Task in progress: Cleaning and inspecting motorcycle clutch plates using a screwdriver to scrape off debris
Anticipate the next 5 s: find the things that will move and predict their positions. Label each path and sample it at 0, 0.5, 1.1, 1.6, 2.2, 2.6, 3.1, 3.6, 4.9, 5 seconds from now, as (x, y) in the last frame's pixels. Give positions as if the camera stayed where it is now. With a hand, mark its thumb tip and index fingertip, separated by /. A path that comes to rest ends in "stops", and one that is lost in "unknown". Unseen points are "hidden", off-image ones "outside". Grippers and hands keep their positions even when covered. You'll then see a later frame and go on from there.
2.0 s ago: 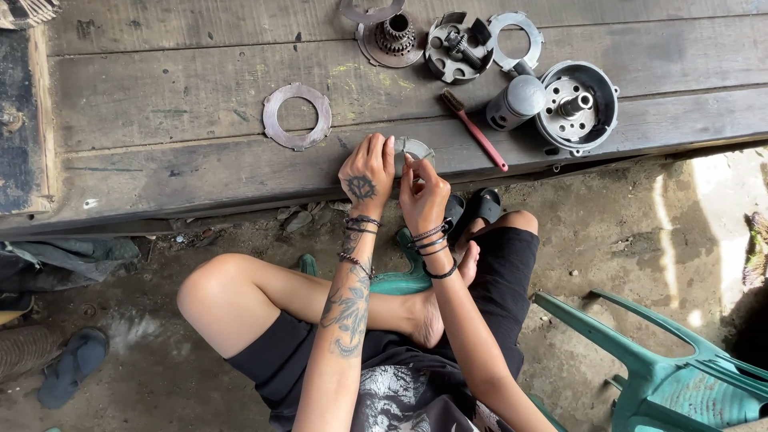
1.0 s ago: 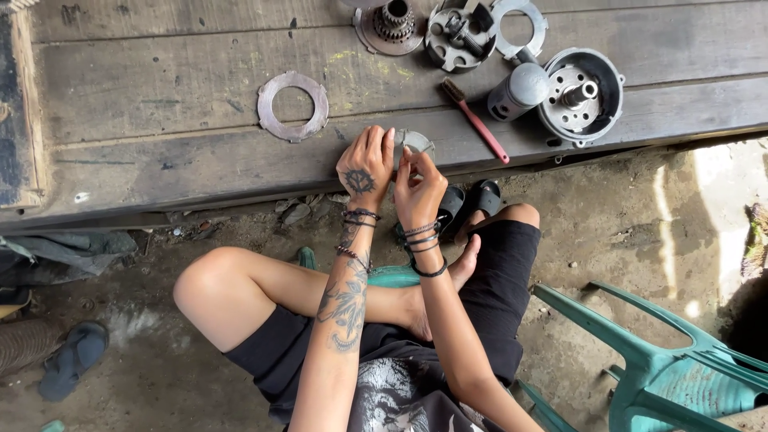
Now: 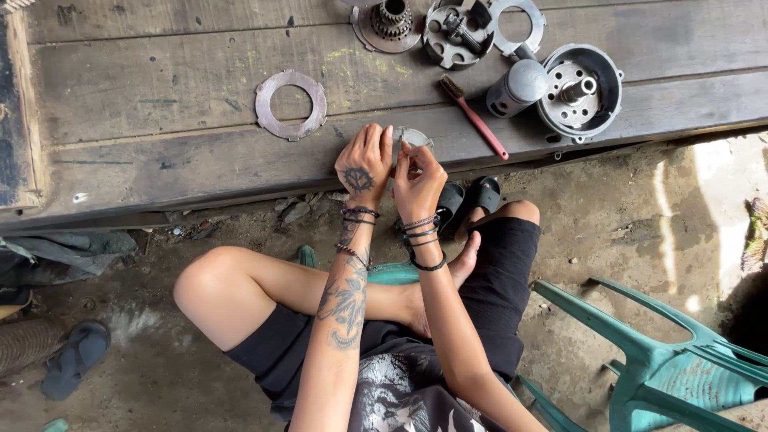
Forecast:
screwdriver with blue and amber handle: (404, 167) (405, 169) (405, 171) (433, 210) (449, 232) (452, 217) (456, 183) (457, 157) (415, 184) (412, 177)
left hand: (391, 127)/(381, 144) (391, 127)/(381, 144) (389, 129)/(381, 143) (390, 128)/(381, 142) (388, 126)/(380, 142) (381, 125)/(376, 142) (360, 159)/(367, 177) (375, 139)/(369, 135) (399, 122)/(386, 137) (399, 122)/(386, 137)
right hand: (408, 155)/(402, 155) (408, 154)/(403, 153) (407, 155)/(398, 165) (432, 195)/(420, 180) (449, 230)/(440, 211) (434, 205)/(434, 194) (437, 176)/(436, 162) (433, 158)/(435, 143) (417, 180)/(410, 156) (416, 179)/(409, 156)

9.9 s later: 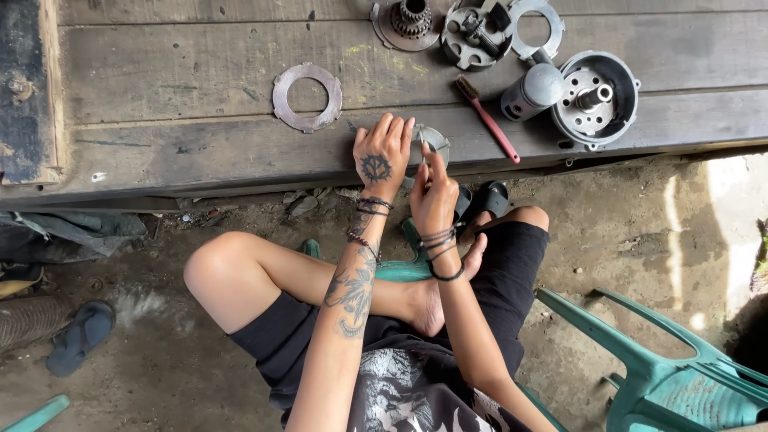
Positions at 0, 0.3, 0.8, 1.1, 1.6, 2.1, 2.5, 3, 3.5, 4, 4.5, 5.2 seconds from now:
gray grooved clutch friction plate: (416, 157) (416, 157) (417, 156) (415, 156) (417, 155) (417, 157) (417, 155) (417, 155) (417, 154) (418, 157) (442, 258) outside
screwdriver with blue and amber handle: (426, 173) (425, 173) (425, 171) (425, 172) (426, 171) (425, 173) (425, 172) (425, 171) (427, 171) (433, 189) (526, 266) outside
left hand: (413, 117)/(401, 133) (414, 117)/(401, 134) (414, 117)/(402, 133) (414, 117)/(401, 132) (414, 117)/(401, 132) (414, 117)/(402, 133) (414, 117)/(401, 134) (415, 116)/(401, 133) (414, 116)/(401, 133) (417, 119)/(403, 133) (415, 219)/(411, 253) outside/(471, 427)
right hand: (427, 167)/(419, 153) (427, 168)/(420, 153) (428, 170)/(422, 155) (428, 172)/(422, 158) (428, 170)/(421, 156) (427, 171)/(421, 156) (428, 171)/(421, 155) (426, 172)/(421, 156) (428, 169)/(422, 154) (430, 186)/(424, 167) (504, 257)/(493, 238) outside

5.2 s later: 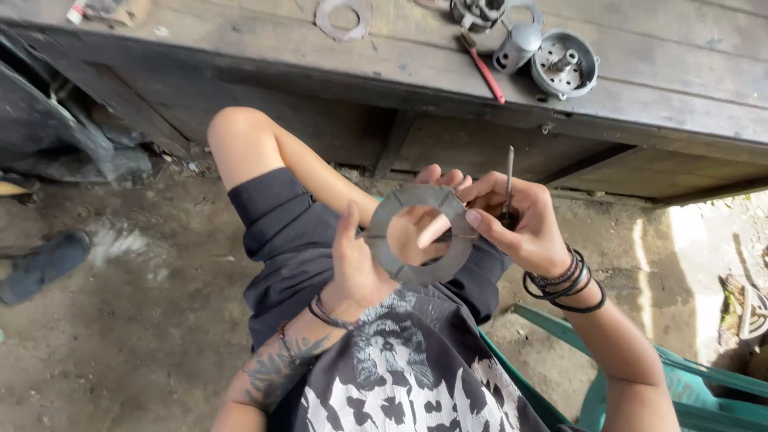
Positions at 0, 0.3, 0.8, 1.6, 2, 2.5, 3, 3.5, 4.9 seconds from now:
gray grooved clutch friction plate: (421, 235) (418, 251) (420, 269) (414, 280) (418, 283) (427, 297) (422, 301) stops
screwdriver with blue and amber handle: (508, 202) (507, 212) (479, 264) (525, 243) (539, 258) (569, 265) (555, 310) (542, 311) (537, 317)
left hand: (349, 200)/(442, 170) (371, 217)/(447, 196) (376, 231)/(453, 221) (371, 241)/(462, 234) (378, 239)/(467, 236) (390, 249)/(469, 261) (354, 276)/(451, 263) (360, 275)/(449, 268) (363, 274)/(452, 263)
right hand: (464, 211)/(456, 200) (495, 208)/(465, 182) (461, 257)/(443, 242) (515, 244)/(518, 235) (554, 223)/(522, 229) (508, 277)/(467, 273) (463, 300)/(448, 274) (456, 290)/(434, 267) (452, 279)/(438, 269)

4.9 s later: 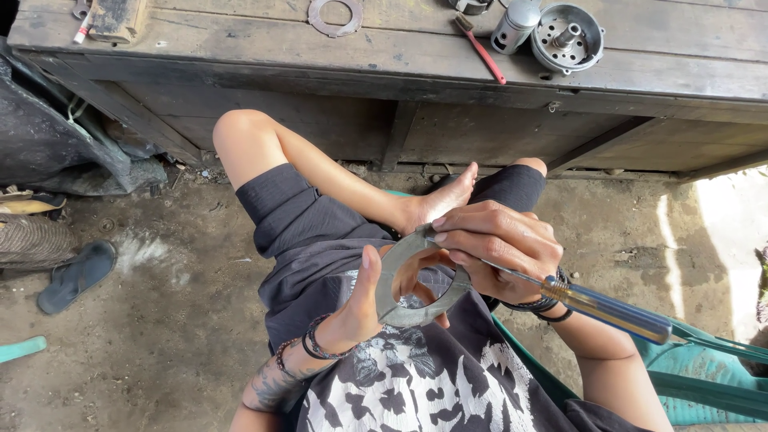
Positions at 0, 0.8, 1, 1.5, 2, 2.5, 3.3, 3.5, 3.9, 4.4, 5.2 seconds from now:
left hand: (365, 253)/(458, 238) (371, 268)/(469, 239) (372, 261)/(465, 237) (377, 252)/(466, 236) (375, 249)/(466, 240) (375, 257)/(466, 239) (378, 250)/(471, 237) (374, 252)/(467, 238) (378, 253)/(465, 235) (383, 253)/(469, 240) (381, 246)/(465, 241)

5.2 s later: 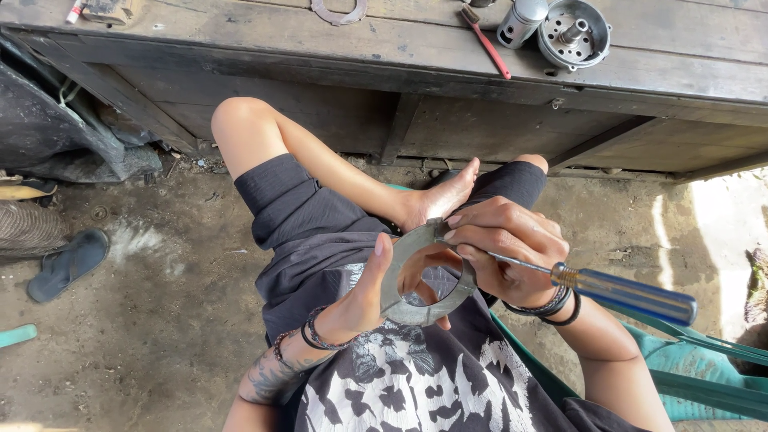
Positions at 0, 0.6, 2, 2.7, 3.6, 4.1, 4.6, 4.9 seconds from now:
screwdriver with blue and amber handle: (559, 274) (564, 265) (566, 276) (555, 287) (567, 267) (564, 244) (567, 283) (562, 285)
left hand: (385, 241)/(470, 238) (386, 244)/(474, 235) (371, 246)/(470, 244) (378, 251)/(472, 242) (381, 249)/(463, 239) (396, 276)/(481, 244) (383, 258)/(460, 237) (386, 262)/(461, 236)
right hand: (458, 243)/(451, 239) (465, 236)/(456, 235) (474, 247)/(457, 236) (458, 248)/(454, 244) (450, 233)/(455, 242) (457, 216)/(459, 219) (455, 258)/(451, 249) (451, 253)/(448, 248)

